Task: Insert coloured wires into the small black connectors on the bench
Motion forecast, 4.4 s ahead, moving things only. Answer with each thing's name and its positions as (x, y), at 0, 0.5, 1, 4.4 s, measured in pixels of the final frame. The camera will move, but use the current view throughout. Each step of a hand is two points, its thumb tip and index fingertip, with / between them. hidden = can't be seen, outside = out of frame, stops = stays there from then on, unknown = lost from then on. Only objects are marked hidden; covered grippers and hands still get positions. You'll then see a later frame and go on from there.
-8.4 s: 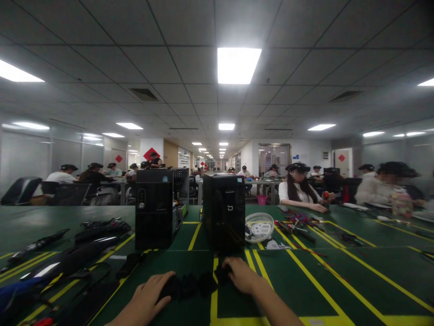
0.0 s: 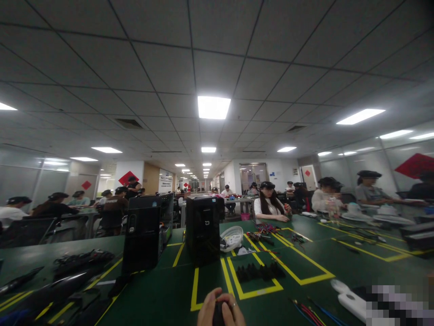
small black connector: hidden (227, 298) (238, 275) (154, 300)

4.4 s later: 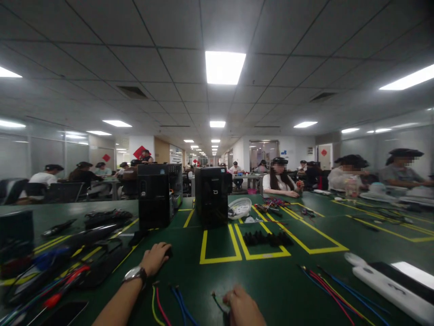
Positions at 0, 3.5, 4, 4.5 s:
small black connector: (166, 252) (150, 254) stops
left hand: (171, 257)/(170, 250) (240, 262)/(236, 258) (238, 261)/(234, 258) (242, 263)/(236, 258)

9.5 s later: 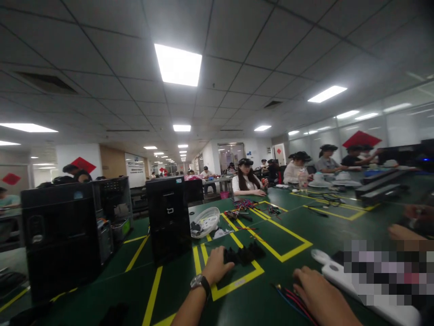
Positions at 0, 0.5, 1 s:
small black connector: (229, 257) (218, 282) (202, 323)
left hand: (231, 265)/(226, 252) (222, 301)/(215, 269) outside/(203, 296)
right hand: (298, 286)/(291, 286) (271, 277)/(267, 282) (212, 319)/(215, 325)

